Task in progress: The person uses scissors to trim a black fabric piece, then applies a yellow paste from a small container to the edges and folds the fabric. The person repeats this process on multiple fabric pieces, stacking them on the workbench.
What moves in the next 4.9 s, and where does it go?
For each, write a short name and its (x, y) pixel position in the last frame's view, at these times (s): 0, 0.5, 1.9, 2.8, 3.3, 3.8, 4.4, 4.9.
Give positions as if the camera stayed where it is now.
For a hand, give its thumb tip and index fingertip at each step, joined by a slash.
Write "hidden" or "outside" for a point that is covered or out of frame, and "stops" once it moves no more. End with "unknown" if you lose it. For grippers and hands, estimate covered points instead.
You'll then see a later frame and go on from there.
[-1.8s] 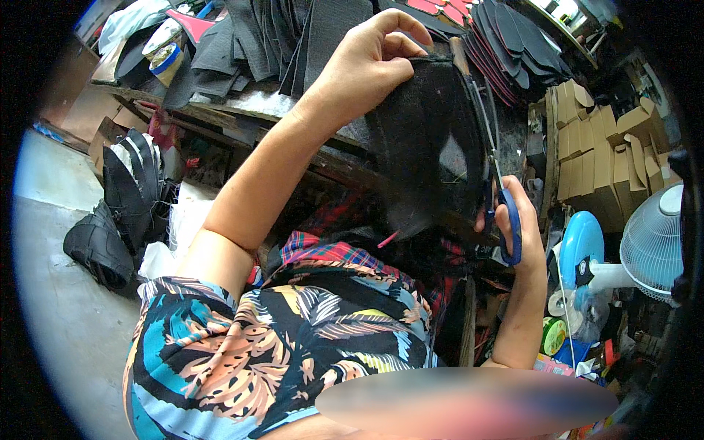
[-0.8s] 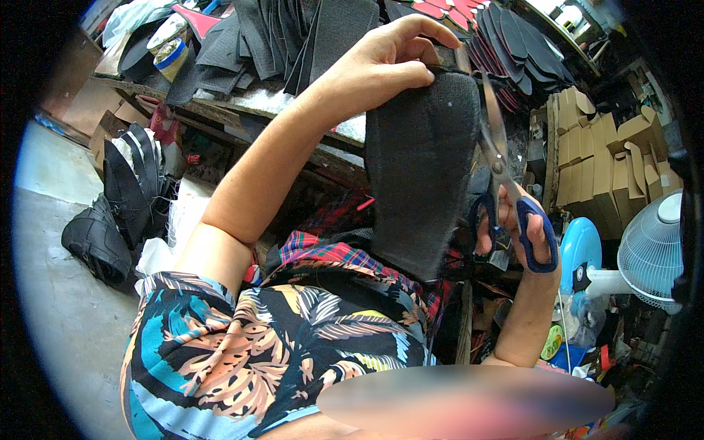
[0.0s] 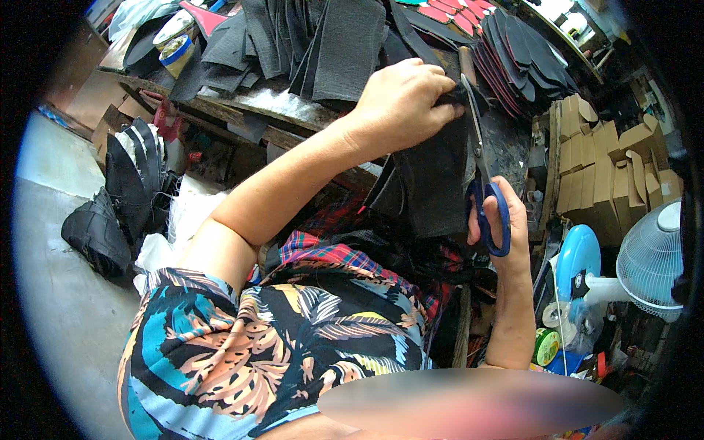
blue-handled scissors: (482, 170) (509, 143) stops
clear jar of yellow paste: (177, 57) (177, 57) (177, 57) (219, 28) (470, 128) (476, 119) (463, 127) (462, 117)
blue jar lid: (174, 48) (174, 48) (174, 48) (187, 30) (493, 110) (487, 102) (475, 107) (471, 95)
black stitched fabric piece: (429, 170) (411, 52) stops
left hand: (459, 112)/(445, 91) outside (425, 137)/(433, 115) (227, 19)/outside (492, 143)/(505, 96) (497, 117)/(493, 91) (483, 127)/(493, 106) (488, 103)/(486, 90)
right hand: (484, 194)/(475, 194) (513, 153)/(517, 155) (508, 228)/(520, 211) (507, 195)/(518, 172) (453, 142)/(482, 109) (448, 124)/(475, 110) (436, 129)/(471, 101) (434, 123)/(473, 103)

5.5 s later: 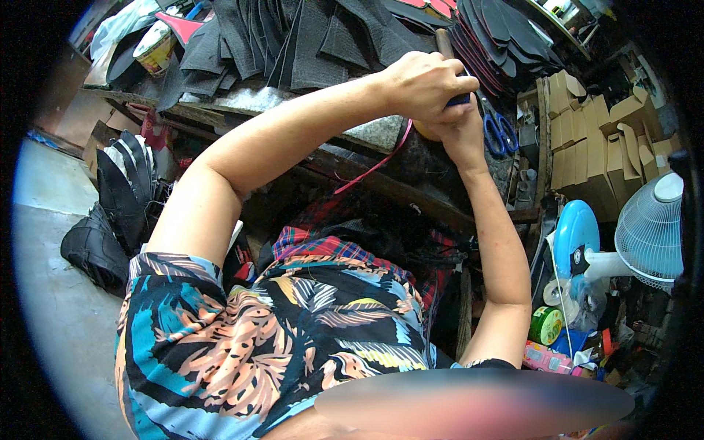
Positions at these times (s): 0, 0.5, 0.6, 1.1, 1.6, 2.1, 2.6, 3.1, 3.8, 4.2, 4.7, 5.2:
clear jar of yellow paste: (436, 121) (445, 107) (447, 108) (444, 110) (438, 95) (446, 95) (451, 98) (451, 99) (453, 98) (455, 95) (444, 93) (444, 93)
blue jar lid: (456, 95) (455, 75) (456, 86) (446, 86) (435, 60) (446, 62) stops
black stitched fabric piece: (393, 35) (393, 35) (393, 35) (393, 35) (393, 35) (393, 35) (393, 35) (393, 35) (393, 35) (393, 35) (383, 21) (371, 6)
left hand: (467, 111)/(470, 85) (463, 96)/(459, 70) (454, 110)/(461, 72) (462, 104)/(463, 83) (455, 49)/(451, 46) (452, 55)/(448, 50) (444, 55)/(442, 47) (456, 74)/(449, 57) (455, 117)/(457, 54) (457, 115)/(456, 52) (421, 18)/outside outside
right hand: (419, 117)/(448, 89) (414, 123)/(453, 83) (416, 125)/(450, 84) (415, 121)/(449, 90) (424, 101)/(459, 78) (441, 106)/(472, 79) (441, 104)/(477, 78) (431, 107)/(480, 79) (452, 92)/(457, 79) (516, 82)/(499, 81) (491, 131)/(518, 87) (451, 107)/(503, 67)

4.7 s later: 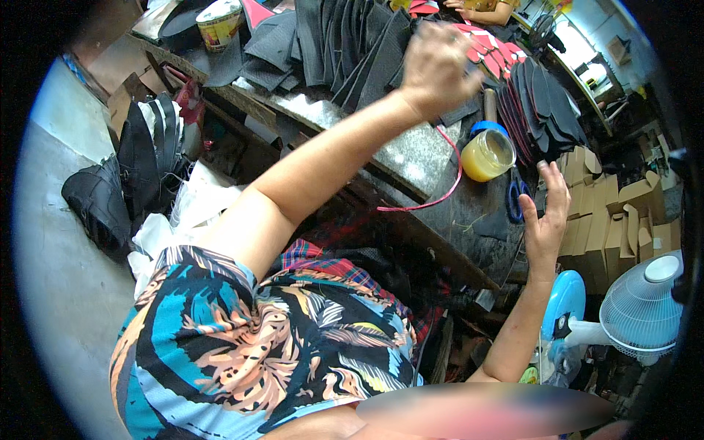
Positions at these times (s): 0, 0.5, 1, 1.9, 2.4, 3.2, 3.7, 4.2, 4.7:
black stitched fabric piece: (457, 79) (452, 61) (440, 226) (432, 204) (433, 198) (449, 202) (481, 220) (467, 222) (469, 218)
left hand: (479, 77)/(468, 47) outside (480, 214)/(508, 194) (442, 245)/(463, 233) (440, 248)/(462, 236) (462, 205)/(477, 196) (479, 205)/(475, 194) (466, 213)/(467, 175) (471, 231)/(471, 207)
right hand: (514, 196)/(546, 161) (483, 166)/(537, 139) (486, 223)/(531, 193) (482, 246)/(487, 237) (515, 220)/(509, 205) (547, 190)/(534, 166) (501, 220)/(545, 187) (486, 217)/(548, 194) (475, 218)/(537, 192)

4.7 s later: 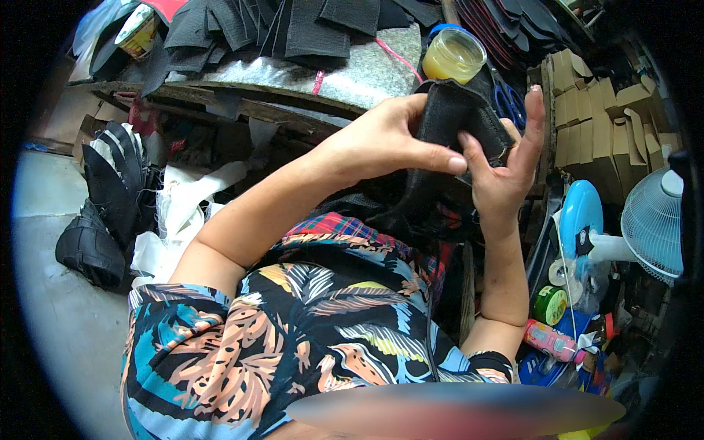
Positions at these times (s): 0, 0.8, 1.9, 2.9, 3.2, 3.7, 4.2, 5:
black stitched fabric piece: (453, 137) (413, 186) (490, 156) (476, 124) stops
black stitched fabric piece: (352, 13) (352, 13) (352, 13) outside outside (436, 122) (395, 107) (396, 104)
left hand: (458, 152)/(454, 124) (439, 144)/(455, 127) (477, 148)/(506, 104) (382, 8)/outside outside (387, 92)/(421, 79) (421, 158)/(440, 131) (428, 158)/(436, 130)
right hand: (462, 136)/(529, 93) (461, 159)/(452, 93) (564, 128)/(603, 124) (507, 39)/(494, 41) (546, 104)/(519, 82) (492, 143)/(537, 96) (464, 132)/(471, 113) (509, 84)/(489, 68)

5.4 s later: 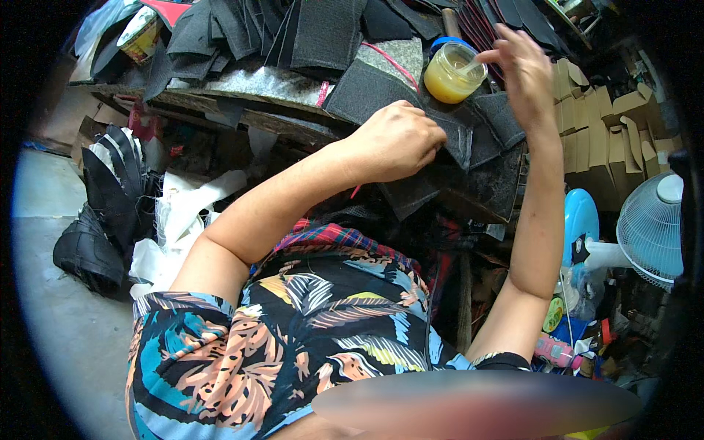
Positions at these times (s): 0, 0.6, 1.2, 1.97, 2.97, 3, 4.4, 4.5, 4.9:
black stitched fabric piece: (396, 108) (454, 134) (397, 176) (375, 169) (380, 66) stops
left hand: (431, 151)/(438, 137) (440, 38)/(437, 26) (438, 111)/(444, 97) (405, 92)/(418, 77) (397, 48)/outside (399, 46)/(409, 1) (441, 124)/(449, 116) (434, 131)/(442, 125) (422, 173)/(428, 138)
right hand: (492, 55)/(482, 51) (503, 119)/(559, 53) (474, 123)/(462, 65) (474, 167)/(463, 107) (470, 20)/(464, 21) (467, 32)/(466, 36) (495, 143)/(486, 121) (483, 139)/(470, 120) (462, 163)/(460, 144)

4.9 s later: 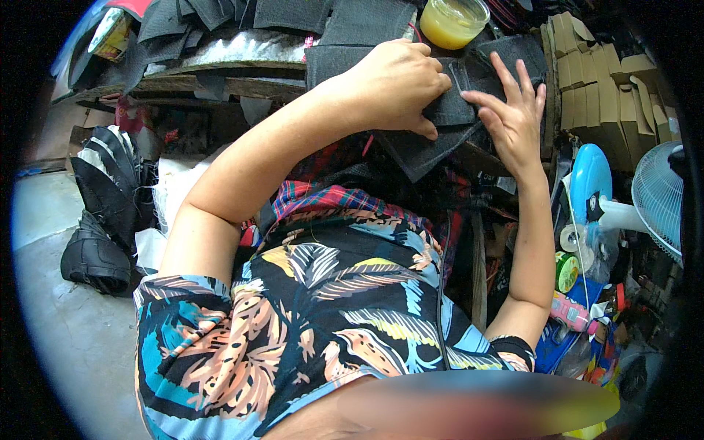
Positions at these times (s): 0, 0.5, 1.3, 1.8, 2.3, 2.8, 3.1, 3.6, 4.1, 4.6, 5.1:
black stitched fabric piece: (391, 88) (391, 85) outside (418, 72) (393, 127) (372, 123) (370, 133) (379, 111) outside outside outside
left hand: (428, 124)/(431, 87) (439, 126)/(428, 91) outside outside/(427, 4) (430, 59)/(451, 41) (414, 61)/(439, 46) (406, 58)/(422, 49) (394, 47)/(416, 27) outside outside (404, 3)/outside
right hand: (470, 113)/(467, 92) (519, 28)/(484, 21) (614, 70)/(558, 9) (483, 43)/outside (469, 65)/(455, 9) (460, 77)/outside (441, 87)/(438, 22) (476, 106)/(469, 49) (511, 65)/outside (535, 23)/outside (473, 3)/outside

